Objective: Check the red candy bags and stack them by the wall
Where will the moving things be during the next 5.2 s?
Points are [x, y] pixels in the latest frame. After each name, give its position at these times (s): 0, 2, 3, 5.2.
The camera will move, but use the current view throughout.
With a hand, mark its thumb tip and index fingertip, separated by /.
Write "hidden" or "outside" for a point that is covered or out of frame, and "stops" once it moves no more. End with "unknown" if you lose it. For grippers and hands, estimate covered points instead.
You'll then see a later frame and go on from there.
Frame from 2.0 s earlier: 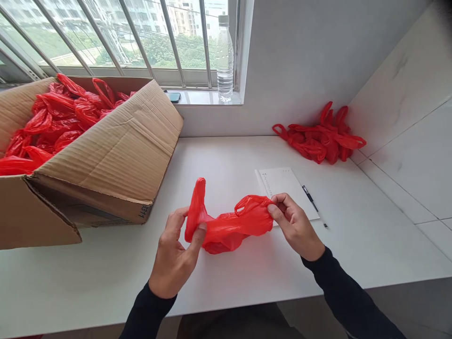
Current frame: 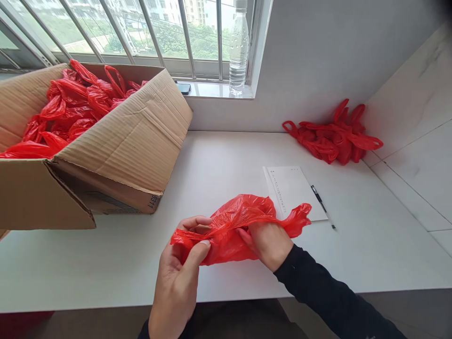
red plastic candy bag: [233, 229] [221, 236] [221, 235] [240, 243]
left hand: [208, 234]/[206, 223] [199, 253]/[185, 238] [194, 246]/[191, 236] [186, 216]/[203, 216]
right hand: [243, 225]/[241, 225] [233, 235]/[229, 235] [236, 222]/[233, 229] unknown

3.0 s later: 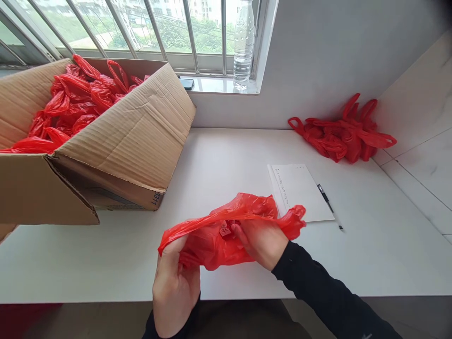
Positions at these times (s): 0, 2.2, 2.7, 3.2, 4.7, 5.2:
red plastic candy bag: [225, 234] [247, 245] [311, 268] [277, 295] [253, 252] [252, 250]
left hand: [197, 244]/[194, 234] [189, 215]/[207, 215] [314, 298]/[301, 228] [307, 255]/[294, 283] [240, 222]/[252, 217] [232, 222]/[249, 210]

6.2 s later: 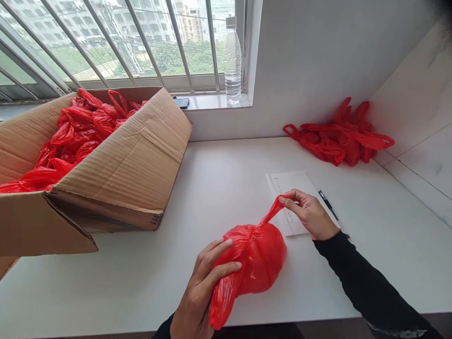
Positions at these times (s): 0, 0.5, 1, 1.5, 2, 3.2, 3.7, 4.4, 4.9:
red plastic candy bag: [253, 258] [251, 250] [249, 248] [249, 248] [252, 254] [197, 150] stops
red plastic candy bag: [323, 149] [323, 149] [323, 149] [323, 149] [323, 149] [323, 149] [323, 149] [237, 222] [242, 246]
left hand: [226, 283]/[241, 266] [257, 257]/[267, 231] [261, 259]/[266, 233] [261, 257]/[266, 233] [257, 269]/[260, 238] [210, 180]/[207, 172] unknown
right hand: [275, 201]/[276, 207] [270, 220]/[263, 210] [266, 233]/[258, 212] [266, 233]/[258, 213] [271, 231]/[265, 213] [280, 206]/[271, 203] [302, 146]/[307, 139] [257, 259]/[242, 244] [257, 233]/[252, 232]

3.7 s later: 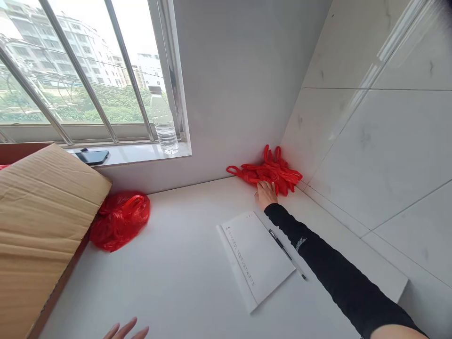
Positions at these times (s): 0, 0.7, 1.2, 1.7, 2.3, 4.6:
red plastic candy bag: [260, 177] outside outside outside outside outside
right hand: [251, 191]/[253, 184] outside outside outside outside outside

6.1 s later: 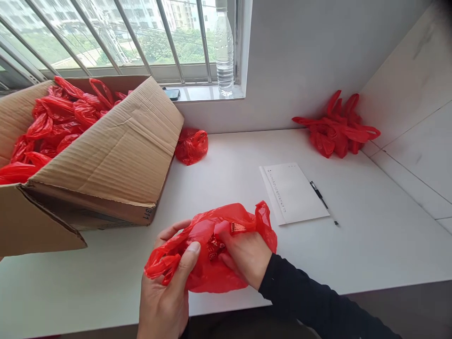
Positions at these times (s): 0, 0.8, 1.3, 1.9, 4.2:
red plastic candy bag: [219, 249] [221, 251] [219, 251] [220, 251] [239, 243]
left hand: [199, 241]/[191, 226] [197, 244]/[197, 234] [186, 244]/[187, 242] [190, 242]/[191, 237] [206, 245]/[210, 242]
right hand: [228, 253]/[220, 237] [229, 252]/[223, 251] [233, 238]/[233, 240] [234, 255]/[219, 249] [277, 245]/[258, 213]

